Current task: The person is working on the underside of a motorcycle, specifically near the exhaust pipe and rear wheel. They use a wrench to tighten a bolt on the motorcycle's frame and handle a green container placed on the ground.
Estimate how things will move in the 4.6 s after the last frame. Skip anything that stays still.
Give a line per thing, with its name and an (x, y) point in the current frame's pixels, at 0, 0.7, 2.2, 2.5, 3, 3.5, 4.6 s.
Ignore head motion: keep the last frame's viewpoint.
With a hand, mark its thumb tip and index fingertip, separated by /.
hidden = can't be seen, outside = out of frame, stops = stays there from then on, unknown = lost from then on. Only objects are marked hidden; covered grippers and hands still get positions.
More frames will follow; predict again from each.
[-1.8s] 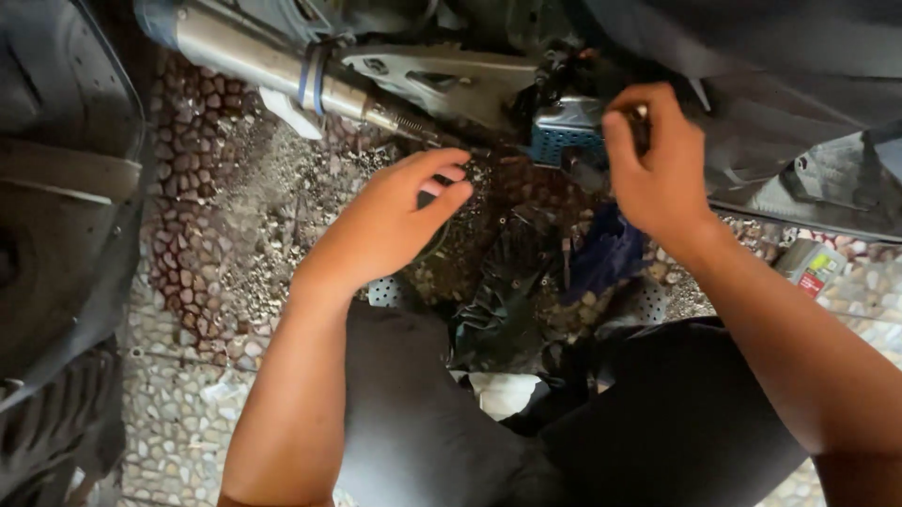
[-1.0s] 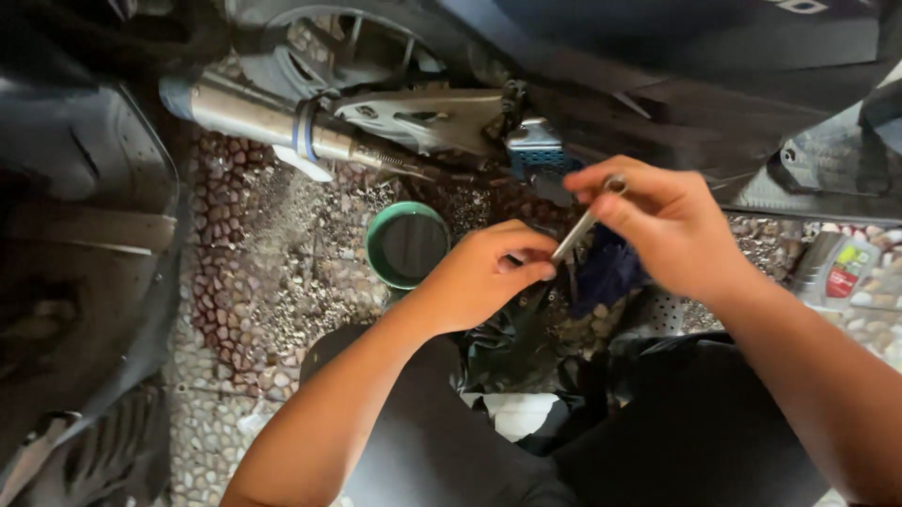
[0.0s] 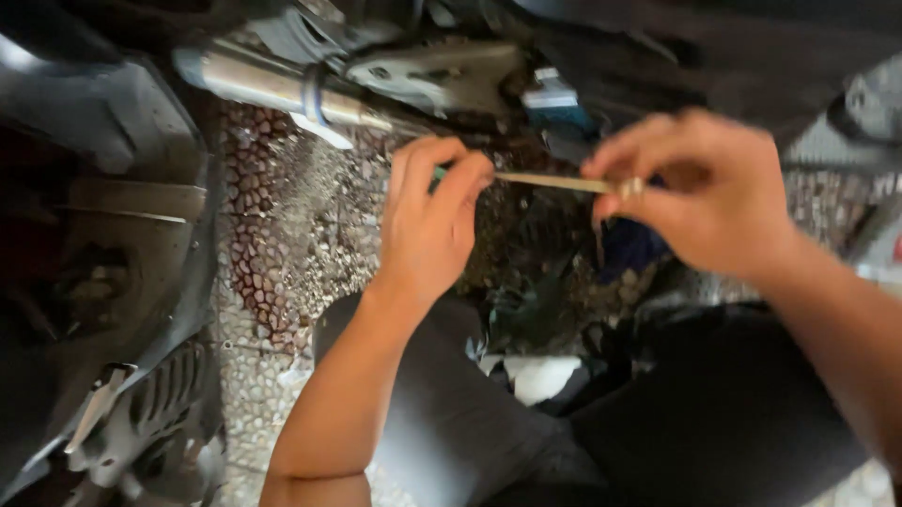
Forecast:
silver wrench: (550, 180) (499, 137) hidden hidden (517, 101) (493, 109) (505, 88)
left hand: (477, 181)/(481, 159) (485, 150)/(489, 156) (524, 88)/(496, 84) (523, 87)/(489, 88) (529, 94)/(501, 110) (516, 112)/(471, 122) (524, 85)/(472, 102)
right hand: (610, 190)/(630, 178) (574, 135)/(576, 99) (546, 151)/(563, 133) (546, 153)/(561, 136) (546, 154)/(558, 140) (551, 153)/(560, 136) (548, 151)/(559, 130)

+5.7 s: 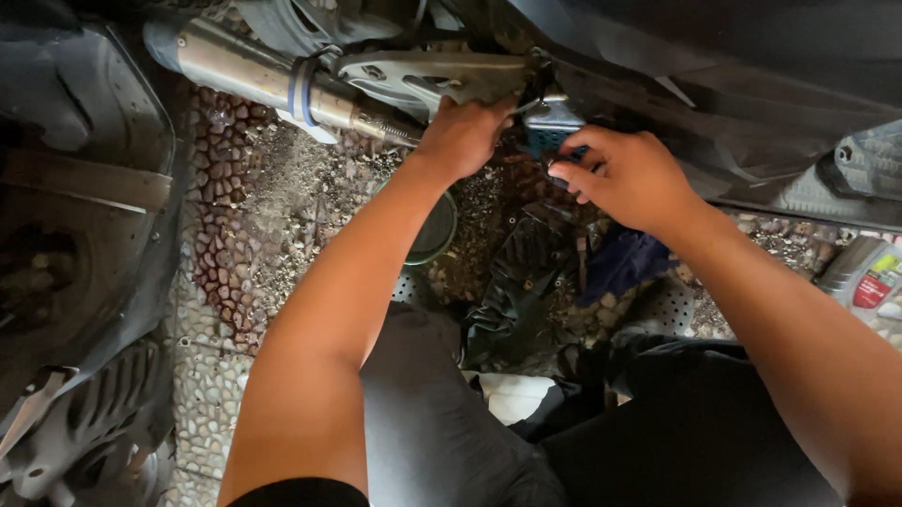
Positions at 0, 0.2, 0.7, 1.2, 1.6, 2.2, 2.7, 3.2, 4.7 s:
left hand: (504, 123)/(513, 99) (502, 139)/(519, 111) (542, 110)/(512, 123) (538, 103)/(537, 95) (515, 99)/(529, 96) (542, 91)/(549, 64) (554, 97)/(548, 61) (554, 118)/(541, 78) (543, 113)/(540, 81)
right hand: (555, 173)/(564, 158) (555, 175)/(562, 160) (554, 173)/(565, 158) (556, 176)/(565, 161) (575, 175)/(583, 151) (624, 182)/(628, 164) (609, 197)/(610, 178) (594, 202)/(596, 187) (571, 188)/(581, 170)

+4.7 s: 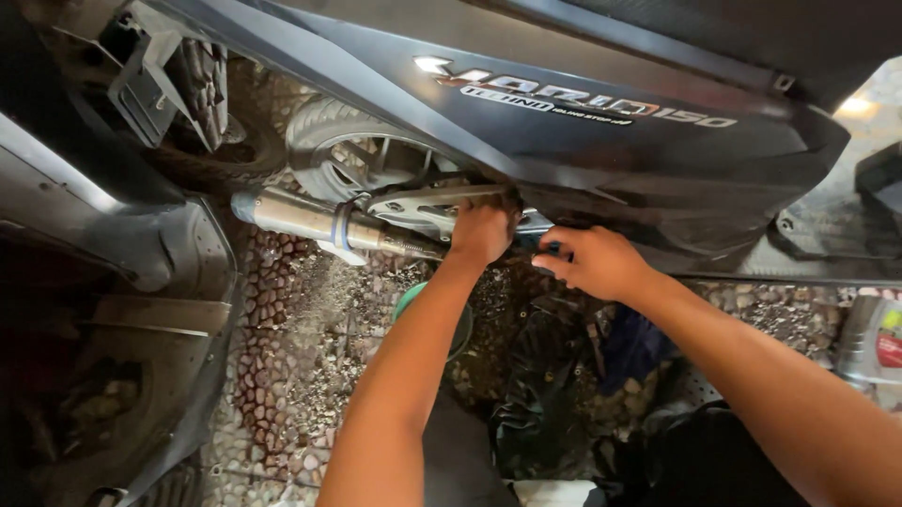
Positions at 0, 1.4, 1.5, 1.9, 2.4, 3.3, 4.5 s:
left hand: (515, 216)/(510, 194) (513, 217)/(492, 212) (517, 220)/(483, 223) (530, 230)/(494, 228) (515, 214)/(493, 201) (511, 209)/(481, 213) (497, 222)/(497, 216)

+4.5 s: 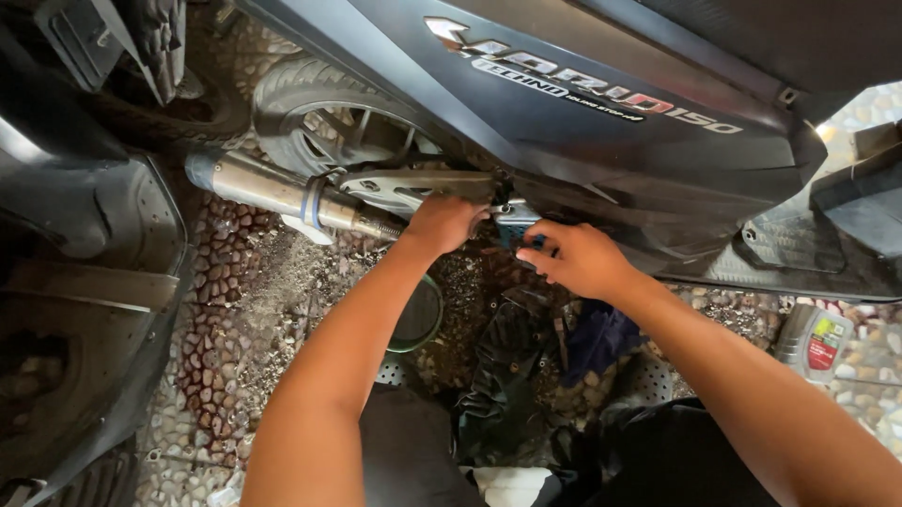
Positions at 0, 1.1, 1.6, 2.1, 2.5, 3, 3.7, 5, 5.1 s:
left hand: (485, 216)/(485, 209) (489, 214)/(498, 196) (473, 213)/(486, 200) (498, 206)/(482, 182) (500, 207)/(485, 188) (505, 208)/(479, 229) (496, 230)/(461, 208) (504, 208)/(486, 219) (498, 211)/(491, 221)

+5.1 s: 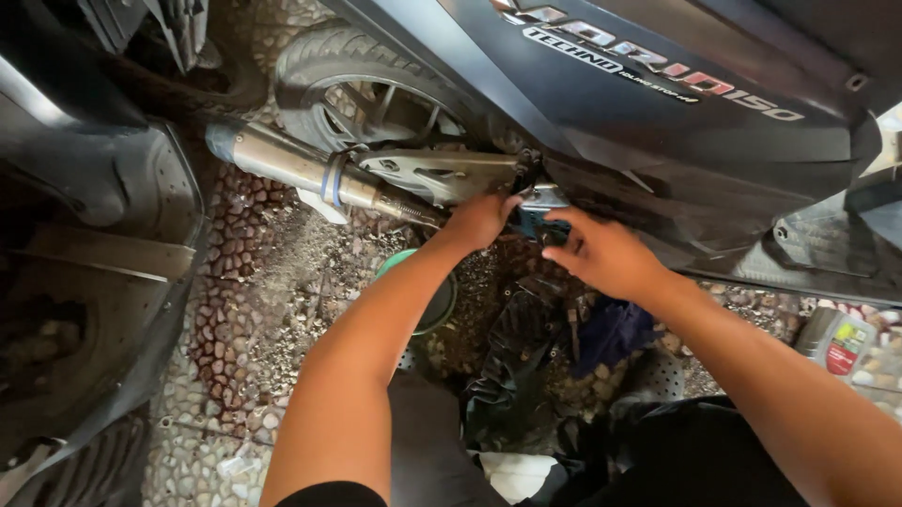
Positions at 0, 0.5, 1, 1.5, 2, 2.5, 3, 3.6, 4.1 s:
left hand: (517, 198)/(508, 208) (503, 193)/(503, 183) (503, 191)/(493, 187) (530, 200)/(505, 178) (526, 198)/(498, 159) (518, 185)/(487, 151) (521, 191)/(491, 206) (506, 193)/(482, 201) (499, 202)/(501, 202)
right hand: (548, 256)/(551, 225) (622, 220)/(643, 221) (642, 203)/(728, 128) (649, 202)/(729, 132) (646, 200)/(735, 126) (649, 200)/(737, 127) (642, 205)/(729, 131) (645, 202)/(733, 130) (639, 195)/(739, 122)

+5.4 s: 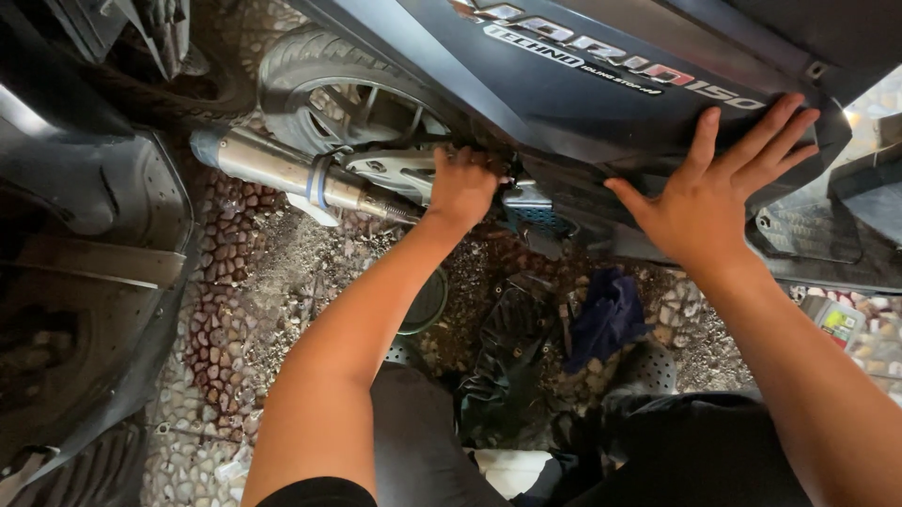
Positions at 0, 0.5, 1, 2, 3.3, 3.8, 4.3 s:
silver wrench: (505, 180) (510, 182) (507, 184) (507, 181) (500, 201) (482, 166) (485, 169)
left hand: (481, 186)/(486, 176) (492, 188)/(508, 174) (481, 198)/(509, 181) (488, 188)/(491, 178) (479, 211)/(492, 207) (471, 180)/(474, 181) (467, 190)/(483, 178)

